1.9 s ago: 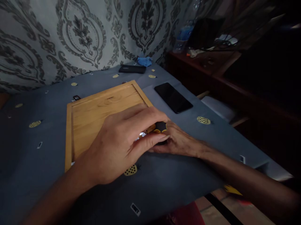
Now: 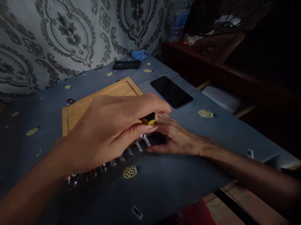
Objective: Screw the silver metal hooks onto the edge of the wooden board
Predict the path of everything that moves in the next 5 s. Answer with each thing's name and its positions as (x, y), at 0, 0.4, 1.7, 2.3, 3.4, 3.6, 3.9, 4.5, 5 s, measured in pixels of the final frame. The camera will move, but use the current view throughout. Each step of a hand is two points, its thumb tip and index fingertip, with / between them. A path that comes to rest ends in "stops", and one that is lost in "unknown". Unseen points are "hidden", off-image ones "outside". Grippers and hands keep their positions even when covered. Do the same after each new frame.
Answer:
yellow and black screwdriver: (149, 121) (147, 120) (135, 110) (158, 115) (166, 118) (165, 119) (163, 120) (156, 122) (153, 127)
left hand: (155, 126)/(165, 114) (157, 123)/(163, 120) (124, 103)/(133, 85) (155, 118)/(169, 107) (149, 147)/(139, 117) (147, 146)/(139, 118) stops
right hand: (146, 148)/(143, 136) (146, 149)/(144, 136) (145, 151)/(140, 134) (153, 135)/(143, 111) (160, 124)/(157, 117) (158, 126)/(155, 118) (155, 127)/(152, 120) (142, 131)/(148, 126) (143, 141)/(143, 140)

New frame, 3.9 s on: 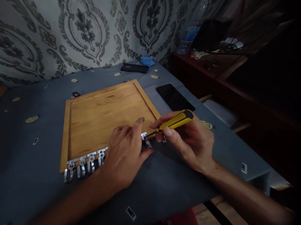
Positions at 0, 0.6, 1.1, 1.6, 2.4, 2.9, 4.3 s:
yellow and black screwdriver: (171, 123) (164, 124) (161, 128) (162, 128) (158, 128) (196, 112) (157, 129)
right hand: (162, 128)/(160, 122) (149, 130)/(154, 127) (149, 140)/(148, 140) (144, 134)/(150, 134) (144, 135)/(148, 132) (185, 109)/(186, 109) (148, 140)/(148, 135)

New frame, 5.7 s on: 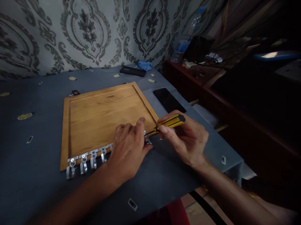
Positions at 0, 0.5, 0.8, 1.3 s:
yellow and black screwdriver: (167, 123) (171, 123) (176, 122) (172, 116)
left hand: (149, 143)/(146, 120) (176, 124)/(178, 123) (177, 124)/(182, 125) (174, 121)/(177, 124)
right hand: (157, 125)/(159, 125) (157, 130)/(161, 133) (156, 129)/(158, 127) (150, 144)/(152, 148)

